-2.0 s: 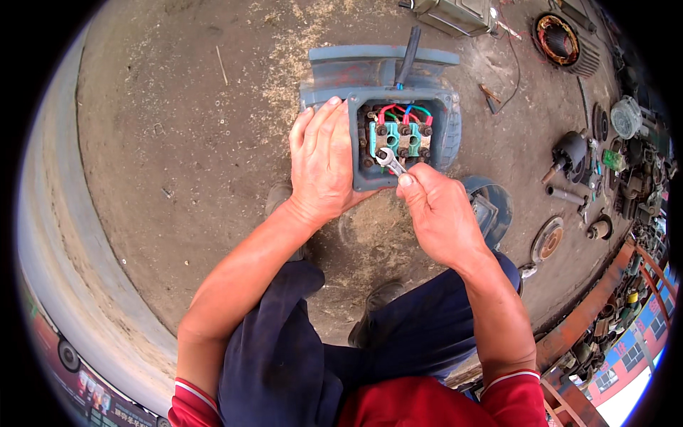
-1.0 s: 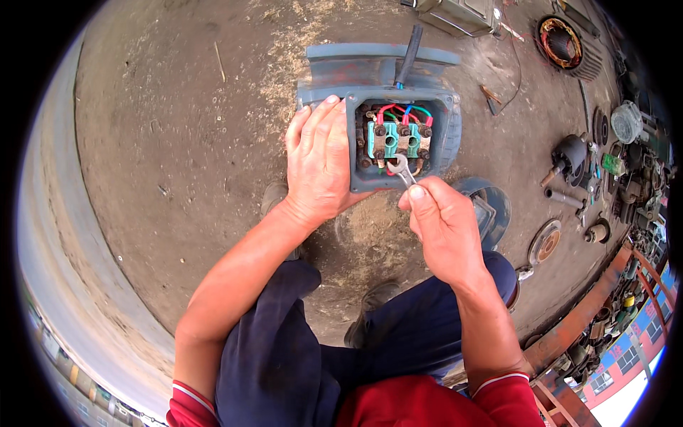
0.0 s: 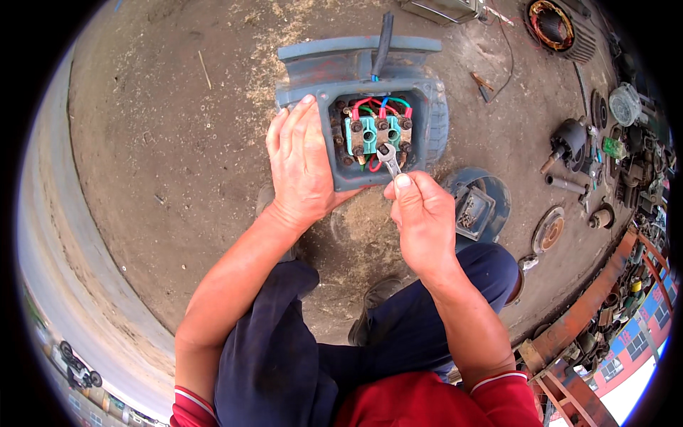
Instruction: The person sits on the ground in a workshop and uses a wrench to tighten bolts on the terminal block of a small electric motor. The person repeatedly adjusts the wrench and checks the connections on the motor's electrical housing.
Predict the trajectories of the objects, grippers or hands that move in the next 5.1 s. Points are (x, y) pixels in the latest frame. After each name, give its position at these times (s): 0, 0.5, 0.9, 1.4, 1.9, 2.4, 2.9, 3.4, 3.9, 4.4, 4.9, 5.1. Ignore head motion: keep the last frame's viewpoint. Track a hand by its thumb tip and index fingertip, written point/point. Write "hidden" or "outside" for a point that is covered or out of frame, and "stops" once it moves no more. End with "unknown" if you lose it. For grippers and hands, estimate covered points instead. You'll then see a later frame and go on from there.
silver open-end wrench: (396, 172) (404, 167) (400, 170) (408, 162) (427, 167) (299, 112) (412, 193) (422, 186) (433, 178) (352, 176) (440, 135) (331, 74)
left hand: (372, 171)/(326, 105) (373, 174)/(328, 104) (375, 170)/(332, 104) (375, 172)/(330, 105) (374, 174)/(332, 105) (363, 170)/(330, 109) (376, 176)/(327, 103) (364, 163)/(328, 103) (374, 173)/(327, 103) (357, 156)/(325, 103) (374, 173)/(332, 103) (372, 172)/(333, 101)
right hand: (397, 176)/(387, 197) (405, 172)/(415, 185) (401, 174)/(394, 193) (411, 165)/(423, 177) (462, 176)/(459, 175) (307, 134)/(326, 119) (414, 241)/(415, 230) (298, 151)/(305, 138) (455, 209)/(456, 193) (307, 236)/(309, 215) (473, 124)/(469, 114) (329, 96)/(343, 76)

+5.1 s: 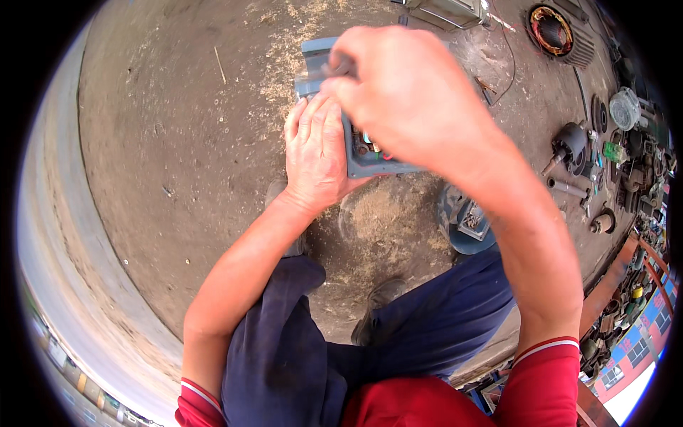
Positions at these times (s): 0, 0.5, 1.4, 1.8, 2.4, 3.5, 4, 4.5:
silver open-end wrench: (344, 68) (428, 173) (441, 153) (390, 134) (420, 94) (375, 188) (428, 99) (412, 148)
left hand: (378, 166)/(343, 96) (379, 164)/(339, 96) (377, 167)/(337, 99) (366, 158)/(331, 94) (381, 165)/(345, 95) (370, 162)/(335, 97) (375, 165)/(342, 92) (334, 151)/(320, 95)
right hand: (342, 87)/(354, 71) (440, 214)/(443, 190) (473, 165)/(467, 155) (299, 181)/(303, 165) (423, 57)/(427, 63) (364, 253)/(359, 238) (444, 66)/(441, 72) (400, 231)/(402, 219)

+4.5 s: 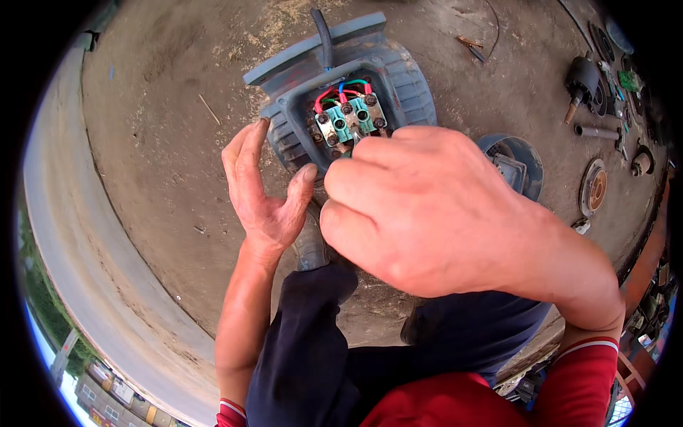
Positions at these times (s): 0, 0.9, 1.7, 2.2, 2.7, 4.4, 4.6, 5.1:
silver open-end wrench: (357, 139) (428, 253) (430, 291) (455, 241) (446, 265) (435, 171) (407, 169) (414, 150)
left hand: (310, 162)/(268, 118) (336, 139)/(339, 123) (361, 212)/(363, 203) (338, 146)/(343, 129) (339, 133)/(340, 122) (354, 154)/(348, 146) (355, 156)/(333, 133) (364, 173)/(329, 112)
right hand: (370, 232)/(366, 218) (433, 274)/(435, 264) (423, 294)/(425, 289) (464, 267)/(471, 257) (446, 296)/(464, 292) (446, 195)/(443, 186) (420, 191)/(412, 187) (420, 162)/(408, 168)

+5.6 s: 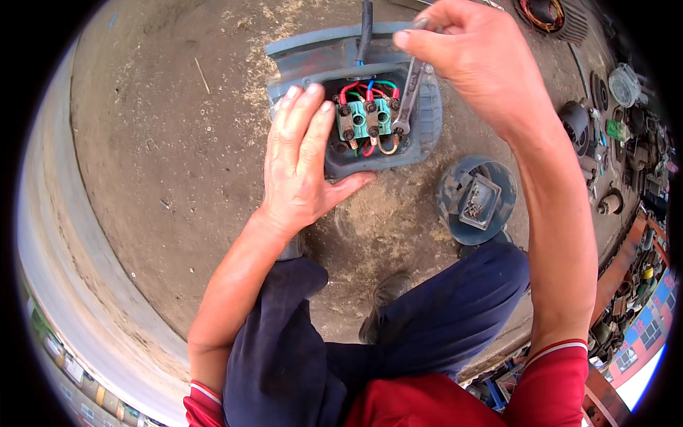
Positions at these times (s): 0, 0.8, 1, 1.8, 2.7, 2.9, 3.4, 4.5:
silver open-end wrench: (412, 80) (447, 139) (420, 78) (428, 172) (418, 173) (449, 128) (368, 165) (404, 179)
left hand: (366, 174)/(337, 98) (364, 173)/(306, 97) (368, 173)/(308, 91) (362, 175)/(304, 98) (361, 174)/(306, 98) (363, 175)/(304, 98) (353, 168)/(298, 99) (367, 174)/(315, 97)
right hand: (407, 46)/(420, 46) (481, 147)/(474, 133) (422, 46)/(421, 48) (436, 210)/(445, 180) (421, 222)/(424, 202) (487, 126)/(479, 116) (331, 228)/(338, 208) (386, 233)/(384, 209)

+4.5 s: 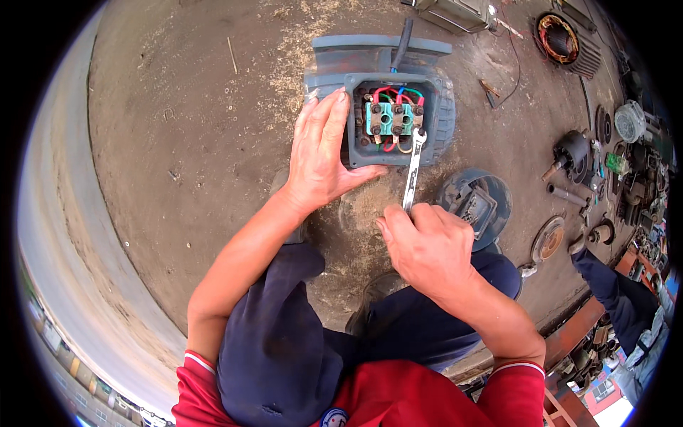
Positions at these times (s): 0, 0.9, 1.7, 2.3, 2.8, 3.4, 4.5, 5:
silver open-end wrench: (412, 178) (415, 178) (417, 179) (413, 217) (407, 252) (462, 260) (439, 278) (499, 261)
left hand: (376, 171)/(345, 93) (375, 170)/(341, 93) (374, 172)/(339, 95) (356, 158)/(343, 95) (389, 140)/(415, 124) (399, 121)/(398, 123) (418, 137)/(414, 131) (404, 185)/(414, 170)
right hand: (389, 225)/(391, 202) (399, 226)/(398, 211) (408, 230)/(404, 211) (341, 168)/(348, 146) (410, 285)/(410, 276) (457, 281)/(469, 274) (435, 296)/(446, 294) (497, 287)/(510, 281)

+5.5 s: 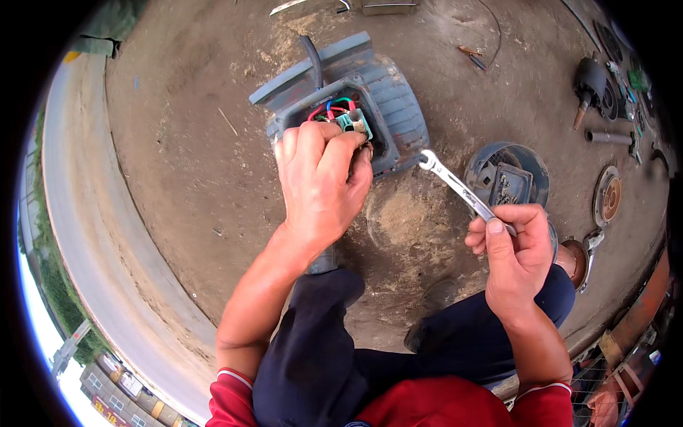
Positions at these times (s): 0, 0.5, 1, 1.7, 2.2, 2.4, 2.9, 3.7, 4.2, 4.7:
silver open-end wrench: (465, 193) (451, 147) (405, 161) (377, 170) (383, 167) (380, 173) (385, 149) (346, 194) (369, 123) (331, 195)
left hand: (359, 152)/(354, 145) (339, 179)/(304, 149) (343, 172)/(320, 143) (351, 180)/(292, 127) (367, 186)/(306, 129) (369, 182)/(308, 129) (368, 184)/(309, 129) (360, 184)/(316, 136) (322, 200)/(288, 176) (332, 189)/(288, 154)
right hand: (481, 222)/(485, 210) (432, 192)/(434, 160) (428, 195)/(426, 169) (396, 178)/(393, 182) (397, 178)/(404, 185) (388, 193)/(391, 203) (403, 158)/(410, 163) (347, 252)/(342, 238) (386, 90)/(392, 90) (319, 255)/(319, 234)

